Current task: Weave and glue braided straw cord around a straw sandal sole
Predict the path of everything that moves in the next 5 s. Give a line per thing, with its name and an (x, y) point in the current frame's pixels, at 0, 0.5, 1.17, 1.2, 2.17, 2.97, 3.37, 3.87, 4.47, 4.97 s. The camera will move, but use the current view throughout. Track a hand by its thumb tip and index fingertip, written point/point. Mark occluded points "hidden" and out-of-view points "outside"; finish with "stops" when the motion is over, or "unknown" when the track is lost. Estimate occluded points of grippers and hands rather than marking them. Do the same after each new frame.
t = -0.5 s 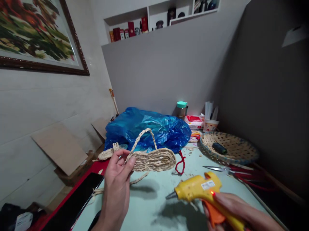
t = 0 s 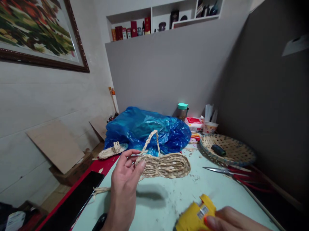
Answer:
woven straw sandal sole: (163, 166) (180, 180) (188, 187) (189, 187) (193, 192) (198, 207) outside outside (195, 220) (197, 208)
braided straw cord with red tie: (154, 133) (172, 145) (177, 148) (177, 148) (181, 154) (179, 159) (180, 168) (187, 173) (181, 169) (181, 167)
left hand: (146, 159)/(139, 153) (158, 167)/(153, 160) (165, 177)/(163, 169) (164, 178)/(163, 169) (170, 182)/(172, 176) (179, 188)/(180, 185) (186, 206)/(190, 202) (187, 207)/(190, 204) (183, 198)/(184, 196) (171, 182)/(171, 168)

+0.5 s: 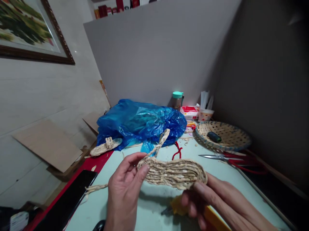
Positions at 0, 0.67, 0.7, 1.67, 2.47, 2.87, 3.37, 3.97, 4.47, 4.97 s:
woven straw sandal sole: (172, 174) (182, 180) (183, 180) (187, 185) (193, 201) (207, 230) (204, 228) (190, 212) (192, 199) (190, 201)
braided straw cord with red tie: (164, 136) (170, 139) (170, 139) (174, 146) (171, 152) (173, 160) (180, 164) (175, 160) stops
left hand: (149, 162)/(144, 155) (157, 172)/(155, 163) (156, 172)/(155, 163) (162, 176)/(165, 170) (172, 183)/(173, 179) (180, 200)/(184, 196) (181, 200)/(184, 197) (178, 191)/(178, 188) (163, 176)/(164, 160) (158, 177)/(168, 173)
right hand: (189, 181)/(181, 204) (203, 185)/(191, 209) (203, 186)/(191, 208) (207, 183)/(202, 214) (221, 174)/(203, 173) (212, 185)/(200, 188) (215, 207)/(198, 213) outside/(194, 211) (194, 210)/(195, 200) (198, 214)/(197, 205)

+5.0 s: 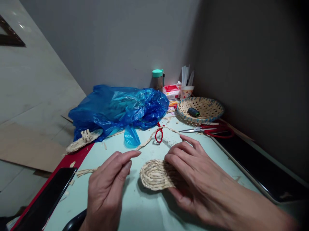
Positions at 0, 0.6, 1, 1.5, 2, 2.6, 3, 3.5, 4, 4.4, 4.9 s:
woven straw sandal sole: (164, 175) (162, 180) (162, 182) (162, 182) (165, 173) (164, 172) (165, 172) (163, 179) (162, 178) (162, 178) (164, 173)
braided straw cord with red tie: (149, 140) (151, 139) (153, 138) (152, 138) (152, 138) (150, 138) (150, 139) (152, 138) (154, 137) (154, 138) (152, 134)
left hand: (129, 161)/(139, 155) (169, 196)/(163, 161) (158, 186)/(165, 167) (158, 187)/(165, 169) (157, 184)/(157, 153) (157, 185)/(154, 151) (153, 180)/(153, 163) (157, 187)/(164, 161) (154, 181)/(160, 163) (157, 181)/(161, 157) (148, 176)/(155, 160)
right hand: (171, 185)/(170, 177) (170, 188)/(167, 177) (167, 190)/(165, 180) (166, 186)/(165, 179) (171, 178)/(170, 171) (170, 177)/(169, 168) (172, 177)/(169, 172) (165, 183)/(162, 170) (171, 188)/(166, 163) (167, 183)/(164, 167) (195, 157)/(189, 134)

